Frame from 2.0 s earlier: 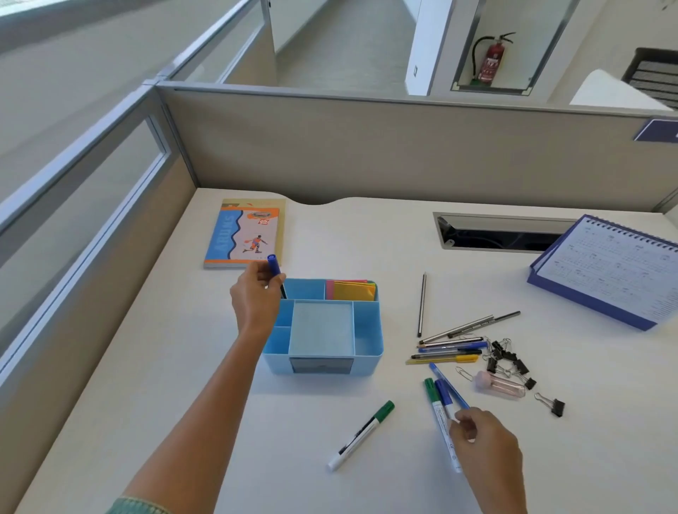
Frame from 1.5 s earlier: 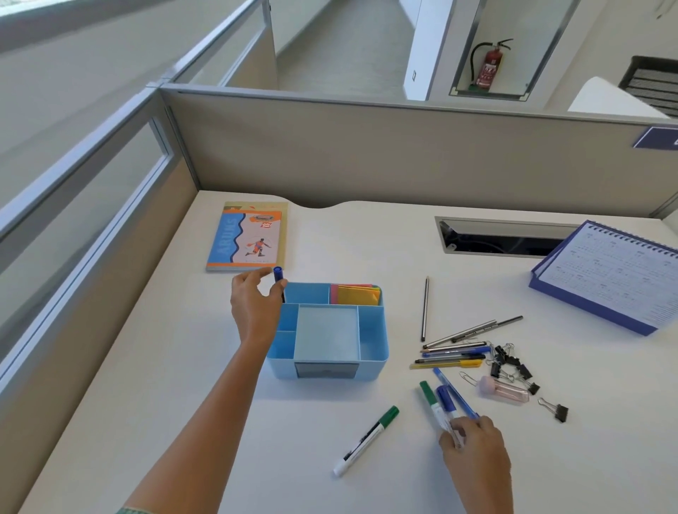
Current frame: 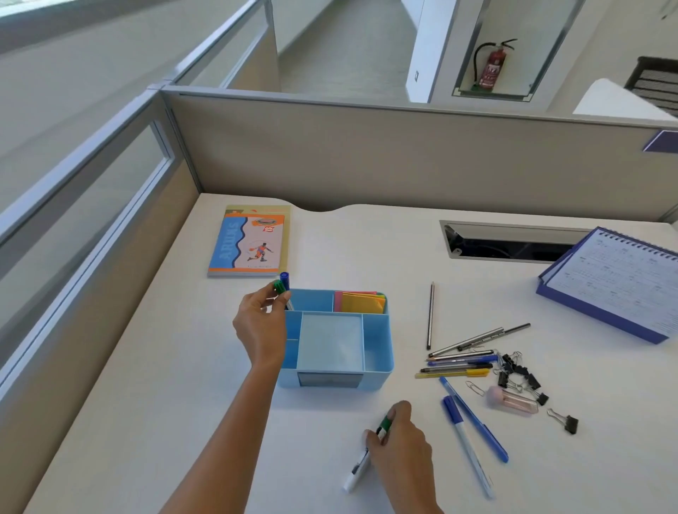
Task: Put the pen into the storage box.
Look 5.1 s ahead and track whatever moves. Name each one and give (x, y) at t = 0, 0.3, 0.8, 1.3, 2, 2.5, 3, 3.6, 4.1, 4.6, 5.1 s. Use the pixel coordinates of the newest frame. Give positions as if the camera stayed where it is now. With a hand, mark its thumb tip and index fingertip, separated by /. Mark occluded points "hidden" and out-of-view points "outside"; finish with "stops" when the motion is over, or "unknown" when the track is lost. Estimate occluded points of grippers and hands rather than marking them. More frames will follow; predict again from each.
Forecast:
green-capped marker with black label: (370, 449) (369, 449) (330, 375) (290, 278) (287, 300) (304, 308) stops
blue-capped white marker: (467, 445) (467, 445) (467, 445) (451, 434) (435, 423) (367, 405) (298, 281) (295, 293) (353, 293) stops
gray striped pencil: (466, 341) (466, 341) (466, 341) (466, 341) (466, 341) (466, 341) (466, 341) (466, 341) (452, 347) (405, 345) (278, 321)
left hand: (285, 291)/(278, 282) (281, 297)/(274, 288) (328, 343)/(320, 333) (285, 264)/(277, 260) (290, 293)/(276, 285) (367, 365)/(360, 356) (287, 258)/(282, 255) (296, 280)/(290, 264) (296, 310)/(296, 299) (382, 312)/(390, 328) (282, 289)/(276, 288)
right hand: (366, 424)/(389, 418) (362, 433)/(371, 425) (329, 359)/(324, 348) (415, 408)/(410, 401) (432, 432)/(435, 421) (361, 404)/(362, 392) (396, 423)/(393, 415) (465, 367)/(455, 359) (476, 371)/(457, 358) (411, 346)/(390, 343) (365, 341)/(357, 338)

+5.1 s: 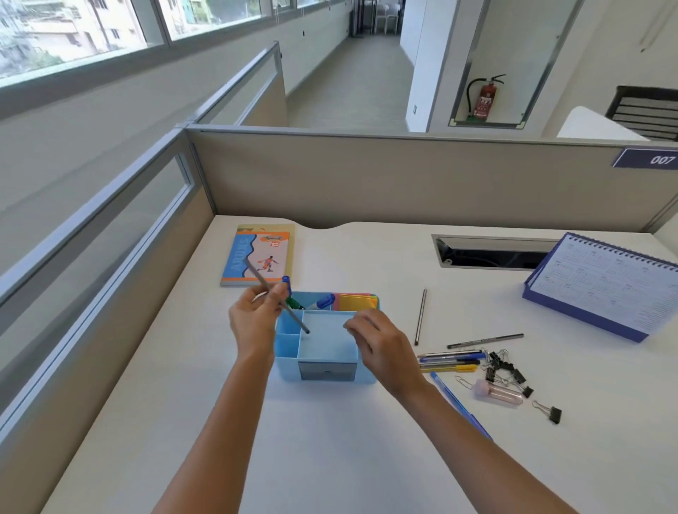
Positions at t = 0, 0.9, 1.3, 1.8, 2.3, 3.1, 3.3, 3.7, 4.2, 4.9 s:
gray striped pencil: (279, 297) (285, 299) (303, 293) (302, 316) stops
gray striped pencil: (421, 317) (421, 317) (423, 311) (410, 248) (292, 283) (323, 284) (332, 283) stops
gray striped pencil: (485, 340) (485, 340) (485, 340) (485, 340) (485, 340) (477, 343) (475, 344) (466, 339) (401, 283) (297, 283)
left hand: (284, 284)/(279, 285) (290, 320)/(286, 308) (306, 312)/(303, 301) (317, 286)/(313, 277) (301, 281)/(297, 276) (312, 300)/(304, 296) (315, 307)/(300, 299) (307, 311)/(288, 301) (378, 282)/(372, 271) (296, 270)/(292, 266)
right hand: (356, 330)/(349, 327) (449, 356)/(445, 354) (417, 327)/(426, 334) (404, 281)/(404, 277) (357, 295)/(352, 295) (483, 332)/(486, 334) (485, 333)/(491, 340) (464, 331)/(474, 337) (403, 287)/(401, 279) (406, 297)/(399, 294)

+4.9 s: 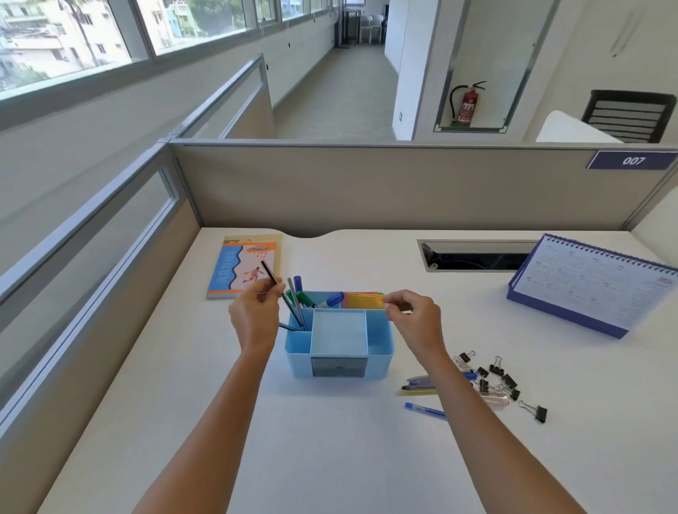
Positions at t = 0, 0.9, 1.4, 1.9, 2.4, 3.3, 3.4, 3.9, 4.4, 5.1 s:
gray striped pencil: (282, 294) (292, 323) hidden hidden hidden (288, 322) stops
short striped pencil: (420, 378) (420, 378) (418, 367) (342, 311) (290, 305) hidden hidden hidden hidden (292, 321)
blue ballpoint pen: (423, 383) (423, 383) (423, 383) (423, 383) (423, 383) (408, 328) (405, 319) (359, 293) (293, 304) (307, 336)
left hand: (280, 281)/(276, 277) (282, 305)/(275, 304) (285, 298)/(282, 289) (339, 303)/(342, 301) (270, 284)/(275, 280) (357, 326)/(362, 311) (368, 323)/(373, 306) (352, 307)/(358, 299) (299, 320)/(299, 317) (292, 342)/(295, 338)
right hand: (390, 304)/(384, 301) (444, 372)/(426, 359) (435, 364)/(423, 362) (345, 313)/(341, 310) (445, 336)/(438, 330) (413, 327)/(411, 327) (412, 316)/(407, 314) (361, 295)/(359, 287) (374, 318)/(372, 315) (452, 390)/(436, 385)

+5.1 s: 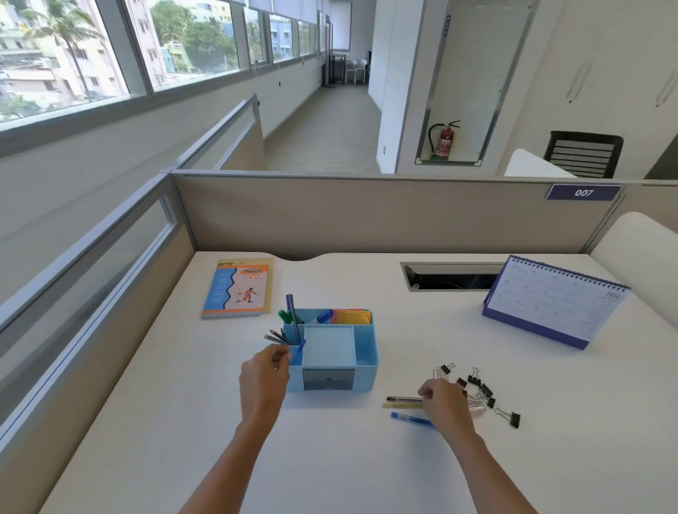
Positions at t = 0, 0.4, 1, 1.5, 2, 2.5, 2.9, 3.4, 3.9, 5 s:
black ballpoint pen: (408, 399) (402, 400) (364, 401) (338, 381) (269, 335) (279, 353) stops
yellow pen: (406, 405) (406, 405) (406, 405) (406, 405) (407, 408) (384, 390) (327, 348) (282, 330) hidden (290, 359)
translucent blue pen: (415, 420) (415, 420) (415, 420) (415, 420) (415, 420) (415, 420) (415, 420) (415, 420) (430, 440) (275, 324)
left hand: (284, 354)/(288, 350) (284, 370)/(286, 364) (364, 399)/(367, 390) (317, 389)/(325, 383) (282, 345)/(279, 344) (280, 357)/(266, 353) (318, 375)/(322, 361) (284, 333)/(284, 329) (290, 347)/(286, 338) (267, 322)/(260, 313)
right hand: (433, 397)/(418, 394) (423, 399)/(414, 395) (364, 402)/(356, 402) (384, 387)/(377, 382) (430, 411)/(417, 406) (389, 394)/(387, 387) (317, 358)/(324, 345) (433, 415)/(443, 413) (433, 431)/(435, 425) (393, 374)/(387, 370)

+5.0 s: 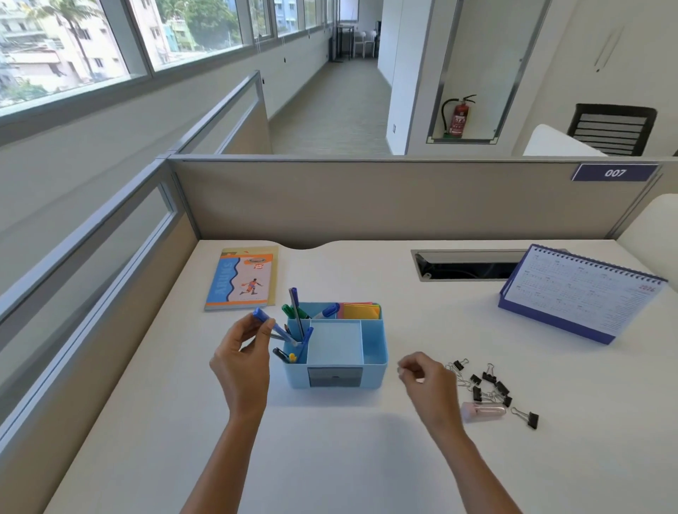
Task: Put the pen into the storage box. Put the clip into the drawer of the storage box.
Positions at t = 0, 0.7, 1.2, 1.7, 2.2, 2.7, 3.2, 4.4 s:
translucent blue pen: (275, 327) (290, 336) (357, 300) stops
clear tube with pink cap: (483, 411) (474, 407) (383, 370) (327, 342) (317, 342) (379, 296) stops
clear storage box drawer: (335, 376) (335, 376) (335, 376) (335, 376) (335, 376) (335, 376) (335, 376) (398, 318)
left hand: (269, 321)/(262, 311) (287, 338)/(283, 324) (359, 364)/(361, 356) (325, 353)/(318, 336) (304, 381)/(308, 360) (291, 369)/(285, 361) (323, 349)/(317, 341) (353, 319)/(344, 313)
right hand: (404, 374)/(398, 371) (478, 408)/(472, 408) (373, 362)/(374, 353) (318, 327)/(326, 338) (316, 323)/(325, 337) (368, 346)/(370, 356) (414, 338)/(417, 335) (393, 329)/(394, 336)

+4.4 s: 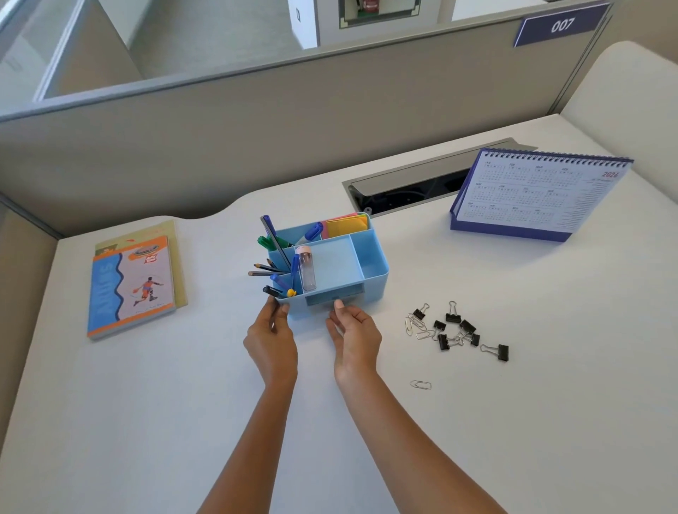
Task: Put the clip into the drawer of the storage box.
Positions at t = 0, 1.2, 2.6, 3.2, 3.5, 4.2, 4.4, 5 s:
black binder clip: (440, 325) (389, 340) (339, 297) stops
black binder clip: (420, 314) (420, 314) (374, 334) hidden hidden hidden hidden hidden
black binder clip: (453, 317) (453, 317) (453, 317) (429, 312) (377, 335) (324, 309) (332, 308) (332, 308)
black binder clip: (443, 342) (443, 342) (443, 342) (443, 342) (438, 345) (428, 352) (429, 349) (387, 354)
left hand: (283, 305)/(272, 297) (375, 342)/(373, 339) (359, 326)/(365, 318) (320, 316)/(321, 304) (371, 340)/(374, 324) (310, 323)/(319, 302) (314, 314)/(317, 297) (379, 360)/(387, 336)
right hand: (336, 303)/(339, 306) (389, 350)/(390, 335) (379, 330)/(372, 329) (435, 317)/(433, 311) (379, 341)/(371, 336) (431, 349)/(426, 338) (434, 346)/(429, 345) (399, 350)/(389, 346)

